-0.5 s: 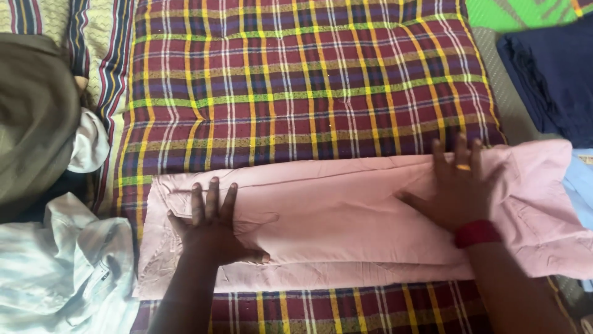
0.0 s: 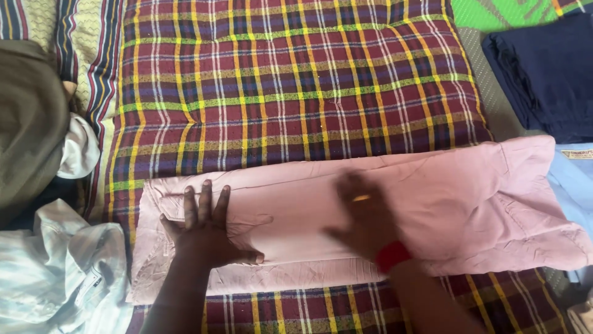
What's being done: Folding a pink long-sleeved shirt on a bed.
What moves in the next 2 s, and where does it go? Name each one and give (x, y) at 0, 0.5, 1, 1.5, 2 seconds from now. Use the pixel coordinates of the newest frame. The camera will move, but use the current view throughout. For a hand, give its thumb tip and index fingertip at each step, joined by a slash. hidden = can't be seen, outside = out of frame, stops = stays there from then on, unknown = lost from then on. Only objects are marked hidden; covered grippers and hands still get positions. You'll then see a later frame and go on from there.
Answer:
left hand: (259, 261)/(225, 189) (260, 260)/(224, 189) (260, 260)/(225, 189) (331, 252)/(303, 185) (304, 223)/(282, 182)
right hand: (325, 231)/(337, 177) (361, 249)/(378, 180) (363, 248)/(376, 197) (382, 236)/(402, 191) (384, 238)/(401, 196)

